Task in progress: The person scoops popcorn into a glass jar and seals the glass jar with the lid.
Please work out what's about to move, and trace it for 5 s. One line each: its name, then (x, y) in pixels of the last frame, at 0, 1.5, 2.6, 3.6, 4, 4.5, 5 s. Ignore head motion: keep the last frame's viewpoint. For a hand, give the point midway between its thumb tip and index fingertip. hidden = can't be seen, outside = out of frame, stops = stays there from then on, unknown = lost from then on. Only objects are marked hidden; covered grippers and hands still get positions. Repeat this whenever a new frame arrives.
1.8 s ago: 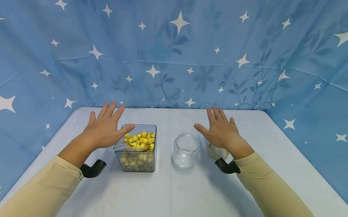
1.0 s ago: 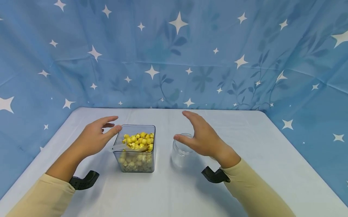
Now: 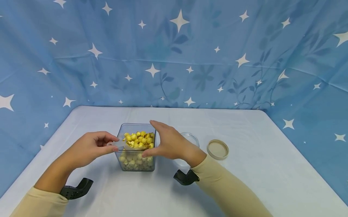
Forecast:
translucent plastic scoop: (132, 146) (134, 145) (128, 135) (124, 131) (124, 129) (131, 128) (144, 128)
left hand: (120, 145) (119, 133) (109, 128) (103, 126) (104, 124) (111, 123) (123, 123)

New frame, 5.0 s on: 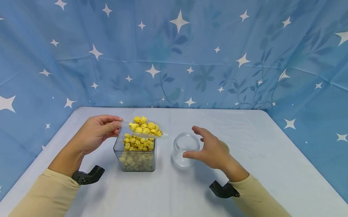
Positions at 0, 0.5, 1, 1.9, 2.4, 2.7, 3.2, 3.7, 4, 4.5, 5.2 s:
translucent plastic scoop: (144, 129) (154, 131) (163, 132) (168, 134) (169, 133) (170, 133) (164, 131) (135, 129) (121, 127) (116, 123) (126, 129)
left hand: (123, 124) (134, 123) (144, 123) (152, 123) (153, 123) (153, 123) (145, 123) (114, 121) (100, 118) (99, 110) (122, 119)
right hand: (190, 141) (190, 145) (190, 145) (190, 145) (190, 145) (191, 145) (190, 144) (178, 135) (161, 135) (152, 137) unknown

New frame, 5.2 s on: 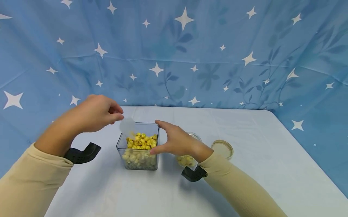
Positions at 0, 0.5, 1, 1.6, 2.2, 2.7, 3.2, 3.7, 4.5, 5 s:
translucent plastic scoop: (128, 128) (134, 136) (140, 139) (136, 140) (135, 139) (136, 140) (136, 140) (136, 139) (136, 136) (133, 133)
left hand: (125, 118) (128, 125) (137, 128) (129, 126) (126, 127) (125, 129) (122, 129) (117, 129) (113, 127) (111, 125)

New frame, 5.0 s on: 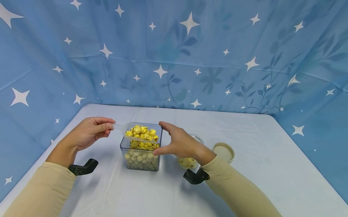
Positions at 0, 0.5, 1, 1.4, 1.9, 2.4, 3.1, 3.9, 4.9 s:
translucent plastic scoop: (137, 133) (134, 130) (139, 129) (149, 128) (161, 127) (170, 128) (176, 135) (176, 133) (152, 125)
left hand: (115, 125) (112, 123) (115, 122) (126, 120) (139, 119) (148, 120) (158, 125) (158, 123) (130, 114)

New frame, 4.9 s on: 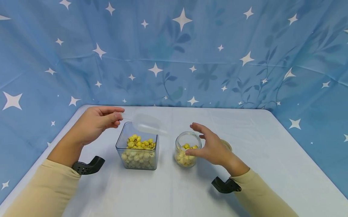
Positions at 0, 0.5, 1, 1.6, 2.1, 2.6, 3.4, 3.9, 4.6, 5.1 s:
translucent plastic scoop: (147, 124) (124, 123) (116, 130) (116, 133) (124, 137) (134, 143) (136, 145) (137, 140) (138, 133) (136, 131)
left hand: (124, 114) (100, 112) (97, 114) (106, 112) (119, 119) (132, 132) (125, 131) (124, 127) (118, 124) (114, 124)
right hand: (190, 138) (176, 131) (159, 133) (154, 134) stops

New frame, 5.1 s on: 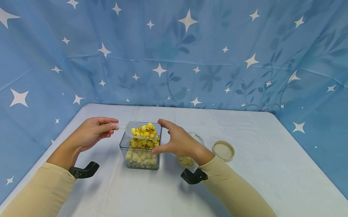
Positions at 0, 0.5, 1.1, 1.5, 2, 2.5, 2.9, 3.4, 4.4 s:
translucent plastic scoop: (140, 131) (138, 128) (140, 124) (148, 123) (165, 124) (174, 128) (176, 133) (175, 132) (162, 126)
left hand: (118, 123) (116, 121) (118, 118) (126, 116) (143, 115) (153, 119) (157, 122) (158, 121) (141, 115)

